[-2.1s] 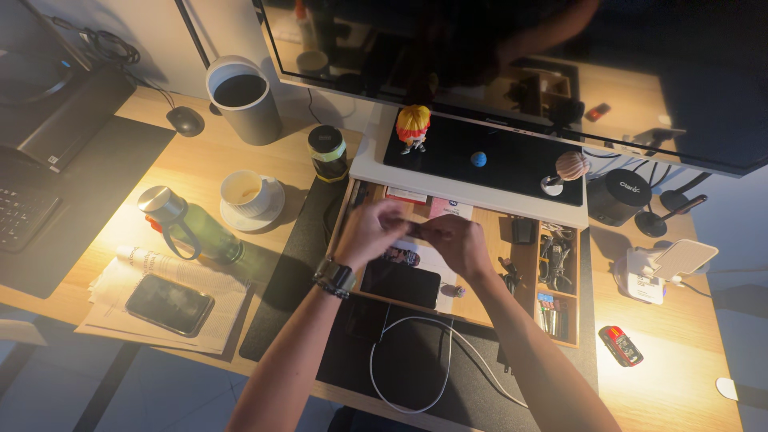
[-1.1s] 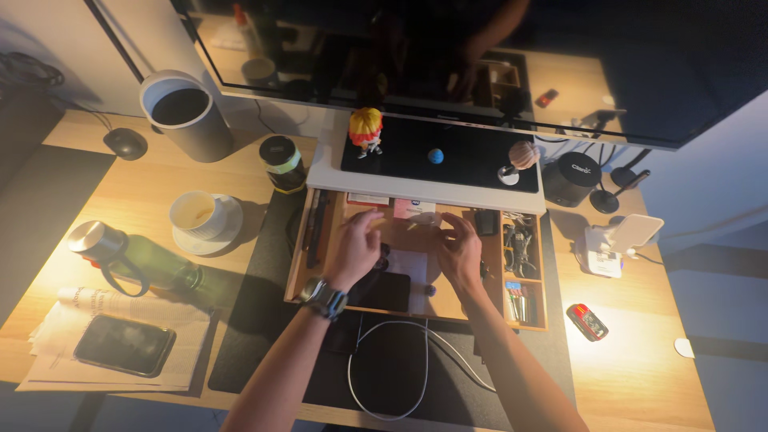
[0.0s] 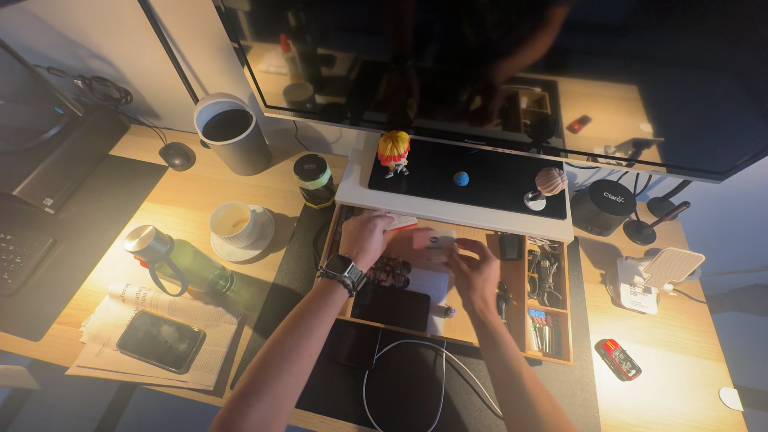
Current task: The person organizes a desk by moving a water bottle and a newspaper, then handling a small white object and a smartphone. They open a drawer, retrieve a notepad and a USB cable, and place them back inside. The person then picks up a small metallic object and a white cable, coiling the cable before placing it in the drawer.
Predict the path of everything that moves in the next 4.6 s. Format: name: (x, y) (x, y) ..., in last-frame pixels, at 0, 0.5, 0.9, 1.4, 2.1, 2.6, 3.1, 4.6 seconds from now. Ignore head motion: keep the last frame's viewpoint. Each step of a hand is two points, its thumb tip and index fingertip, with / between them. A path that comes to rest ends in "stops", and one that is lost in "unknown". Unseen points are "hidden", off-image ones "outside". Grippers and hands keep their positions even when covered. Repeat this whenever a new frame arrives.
pink tissue pack: (433, 242) (395, 234) stops
black power adapter: (510, 246) (510, 246) (510, 246) (511, 244) (470, 320) (504, 361) (555, 377) (413, 299)
left hand: (385, 229)/(390, 222) (384, 232)/(388, 227) (383, 238)/(385, 234) (437, 269)/(439, 266) (480, 334)/(476, 310) (509, 371)/(502, 345) (569, 392)/(560, 359) (416, 302)/(411, 280)
right hand: (447, 249)/(455, 241) (403, 243)/(415, 237) (464, 252)/(471, 251) (493, 252)/(516, 255) (479, 343)/(486, 319) (496, 388)/(519, 357) (546, 409)/(570, 368) (418, 321)/(419, 277)

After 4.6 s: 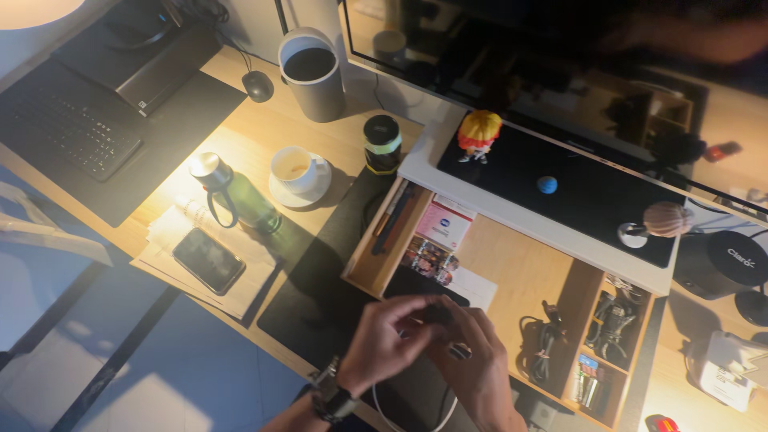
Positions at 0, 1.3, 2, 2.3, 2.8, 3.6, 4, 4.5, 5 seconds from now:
black power adapter: (434, 314) hidden (364, 272) stops
coiled black cable: (542, 342) (542, 342) (518, 343) (475, 368) outside (695, 430) (613, 334) (616, 329) (672, 366)
left hand: (436, 325)/(438, 299) (373, 251)/(381, 244) (350, 263)/(355, 254) (480, 388)/(496, 363) (563, 400)/(573, 399) (595, 306)/(588, 307) (587, 308)/(606, 304) (605, 304)/(605, 283) (596, 316)/(606, 302)
right hand: (432, 344)/(447, 298) (519, 401)/(520, 383) (514, 363)/(527, 353) (470, 397)/(480, 386) outside/(591, 416) outside/(664, 414) (609, 339)/(619, 333) (600, 330)/(611, 335) (643, 358)/(663, 344)

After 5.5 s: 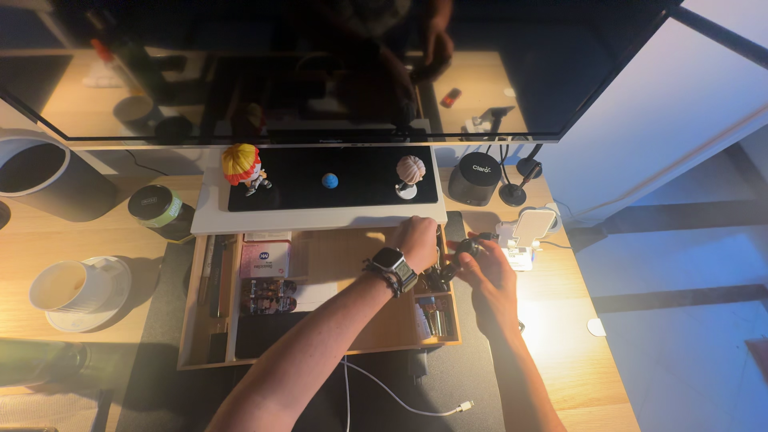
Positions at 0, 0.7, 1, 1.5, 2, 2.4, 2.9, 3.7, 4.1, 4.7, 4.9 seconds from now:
coiled black cable: (467, 251) (432, 252) (428, 257) (423, 251) (431, 250) (438, 246) (433, 256) (436, 263) (431, 276) stops
left hand: (432, 243)/(432, 237) (423, 251)/(428, 234) (410, 250)/(418, 247) (409, 255)/(414, 246) (413, 235)/(428, 226) (419, 236)/(429, 230) (424, 257)/(424, 247) (439, 279)/(436, 262) (398, 302)/(401, 291) (426, 336)/(421, 332) (423, 340)/(421, 341)
right hand: (464, 255)/(469, 234) (419, 269)/(428, 268) (434, 271)/(431, 248) (430, 265)/(423, 237) (430, 261)/(431, 237) (431, 264)/(437, 249) (426, 265)/(440, 244) (482, 297)/(482, 279) (449, 337)/(447, 326) (458, 328)/(445, 313) (451, 328)/(439, 311)

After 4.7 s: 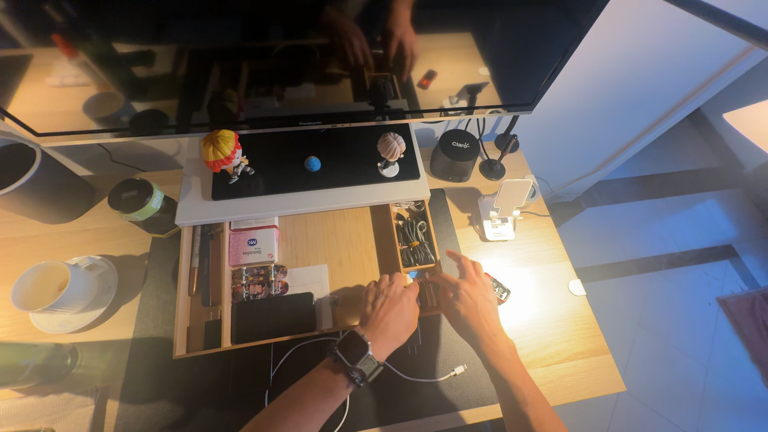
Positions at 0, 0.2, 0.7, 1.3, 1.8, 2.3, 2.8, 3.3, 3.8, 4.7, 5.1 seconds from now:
small metallic object: (329, 300) (329, 300) (329, 300) (329, 300) (329, 300) (355, 300) (342, 318) (342, 317) (348, 302) (334, 337) hidden
left hand: (414, 300)/(409, 298) (412, 306)/(410, 307) (413, 299)/(408, 305) (299, 303)/(298, 297) (288, 366)/(282, 358) (358, 303)/(353, 292) (345, 331)/(340, 310) (339, 323)/(345, 305) (347, 308)/(347, 296) (341, 341)/(335, 331) (234, 345)/(246, 348)
right hand: (443, 288)/(430, 276) (437, 291)/(425, 275) (428, 281)/(427, 271) (425, 288)/(424, 275) (403, 368)/(400, 352) (376, 312)/(373, 297) (361, 329)/(355, 316) (358, 321)/(352, 311) (360, 305)/(360, 303) (363, 318)/(355, 306) (394, 291)/(392, 281)

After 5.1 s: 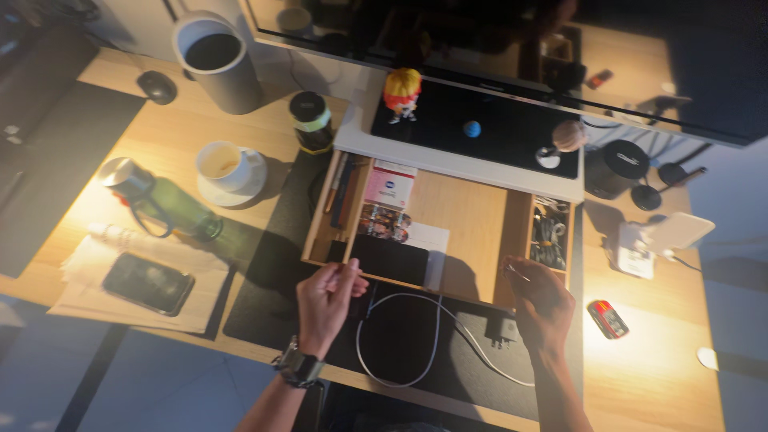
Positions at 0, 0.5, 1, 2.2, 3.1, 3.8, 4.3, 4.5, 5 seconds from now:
wooden drawer: (442, 234) (442, 234) (457, 234) (445, 196) stops
white USB cable with charger: (436, 329) (436, 329) (436, 329) (471, 305) (583, 339) (756, 346) (577, 357) (542, 347) (501, 326)
left hand: (355, 266)/(361, 273) (427, 301)/(421, 295) (421, 284)/(414, 280) (474, 276)/(480, 267) (483, 336)/(469, 354) (388, 345)/(379, 359) (580, 380)/(591, 317) (549, 366)/(554, 307) (506, 334)/(508, 314)
right hand: (513, 280)/(514, 269) (509, 347)/(516, 335) (541, 324)/(543, 316) (516, 308)/(533, 311) (743, 377)/outside (746, 372)/outside (569, 381)/(579, 330) (530, 366)/(553, 320) (553, 335)/(548, 338)

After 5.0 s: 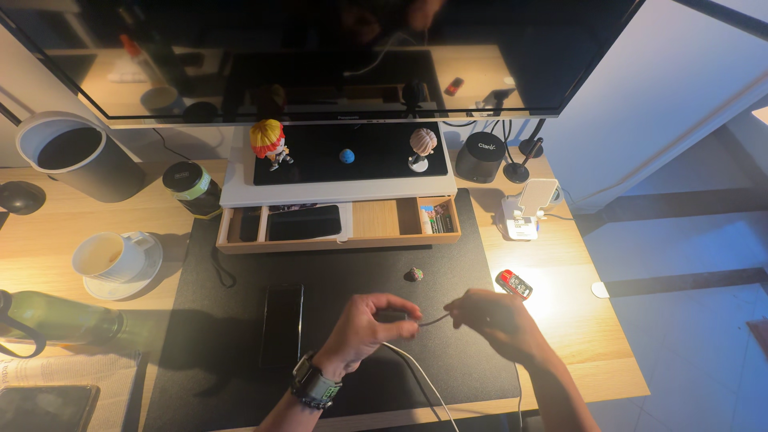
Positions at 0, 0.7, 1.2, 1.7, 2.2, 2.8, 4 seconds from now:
red toy car: (514, 283) (514, 283) (514, 283) (514, 283) (512, 288) (333, 183) (336, 179)
white USB cable with charger: (414, 324) (413, 327) (396, 323) (417, 380) (387, 337) (363, 324) (351, 313)
left hand: (416, 329)/(417, 311) (418, 339)/(435, 306) (396, 320)/(411, 276) (374, 398)/(413, 402) (386, 316)/(391, 331) (371, 324)/(361, 340) (252, 193)/(238, 177)
right hand: (458, 315)/(457, 319) (463, 337)/(443, 334) (455, 382)/(432, 375) (476, 371)/(472, 368) (514, 307)/(512, 275) (342, 193)/(336, 185) (430, 178)/(451, 153)

